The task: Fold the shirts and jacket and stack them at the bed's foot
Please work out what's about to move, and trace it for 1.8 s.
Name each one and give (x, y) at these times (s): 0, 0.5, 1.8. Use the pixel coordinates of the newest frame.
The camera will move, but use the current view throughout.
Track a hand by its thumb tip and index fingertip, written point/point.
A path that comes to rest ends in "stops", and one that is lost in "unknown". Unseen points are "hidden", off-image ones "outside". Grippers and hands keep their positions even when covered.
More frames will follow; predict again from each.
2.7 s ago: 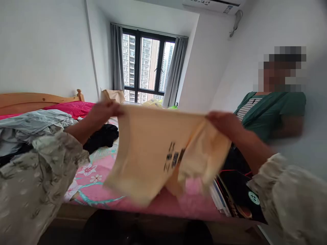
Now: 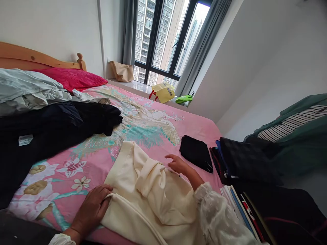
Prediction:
cream long-sleeved shirt: (151, 197) (155, 190) (156, 212)
left hand: (110, 198)/(112, 195) (109, 199)/(112, 195) outside

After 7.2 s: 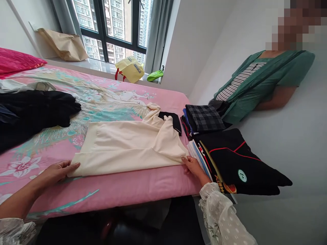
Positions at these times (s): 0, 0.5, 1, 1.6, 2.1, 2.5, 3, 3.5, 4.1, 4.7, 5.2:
cream long-sleeved shirt: (133, 146) (132, 152) (131, 152) (134, 154) (129, 153) (132, 151) (140, 151) (141, 152) (143, 153) (135, 152) (136, 152)
right hand: (183, 159)/(183, 159) (191, 171)/(188, 168) (187, 171)/(187, 172) (184, 170)/(186, 178) (162, 171)/(158, 167) (156, 171)/(154, 165) (158, 166)/(152, 157) (159, 163)/(154, 155) (154, 170)/(150, 164) (155, 174)/(147, 170) (157, 177)/(148, 175)

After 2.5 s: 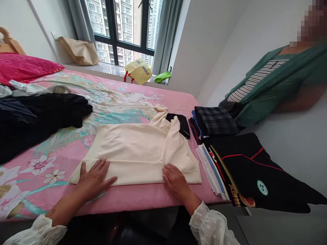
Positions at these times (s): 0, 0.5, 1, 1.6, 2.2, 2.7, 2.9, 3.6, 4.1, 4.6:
cream long-sleeved shirt: (141, 153) (148, 153) (150, 154) (152, 156) (143, 154) (144, 153) (144, 153) (144, 152) (143, 154) (140, 151)
left hand: (113, 174)/(111, 163) (168, 134)/(165, 135) unknown
right hand: (165, 175)/(162, 169) (166, 169)/(161, 160) (168, 167)/(163, 158) (162, 174)/(158, 166) (163, 178)/(155, 172) (165, 181)/(156, 179) unknown

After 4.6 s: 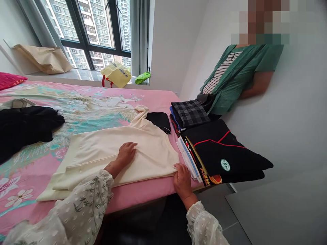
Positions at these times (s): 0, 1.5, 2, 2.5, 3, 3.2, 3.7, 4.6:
left hand: (134, 150)/(137, 146) (72, 170)/(73, 166) (76, 165)/(73, 164) (76, 153)/(76, 153) (78, 167)/(76, 164) (76, 170)/(73, 165) (74, 170)/(72, 163) (96, 176)/(97, 166)
right hand: (178, 172)/(173, 167) (139, 153)/(144, 152) (139, 160)/(138, 158) (78, 214)/(86, 186) (147, 177)/(149, 166) (156, 182)/(158, 169) (162, 178)/(160, 168) (133, 167)/(135, 155)

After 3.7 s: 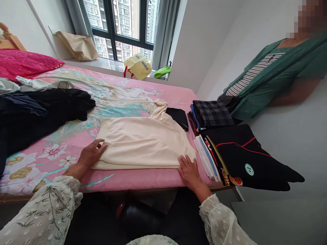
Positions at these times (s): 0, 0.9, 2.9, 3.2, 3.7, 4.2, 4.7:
cream long-sleeved shirt: (142, 143) (142, 143) (146, 147) (142, 153) (142, 152) (139, 150) (142, 150)
left hand: (106, 145)/(104, 140) (124, 155)/(124, 146) (97, 126)/(100, 126) (91, 147)/(101, 141) (99, 140)/(106, 140) (100, 141)/(107, 139) (122, 140)/(123, 129)
right hand: (180, 167)/(178, 158) (155, 152)/(156, 143) unknown

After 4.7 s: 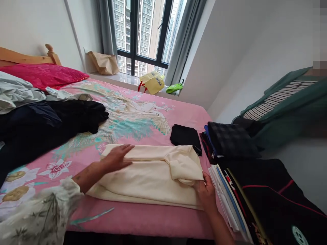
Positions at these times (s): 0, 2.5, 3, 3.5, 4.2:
cream long-sleeved shirt: (151, 176) hidden (146, 173) (146, 172) (145, 165)
left hand: (131, 162)/(134, 148) (164, 159)/(165, 155) stops

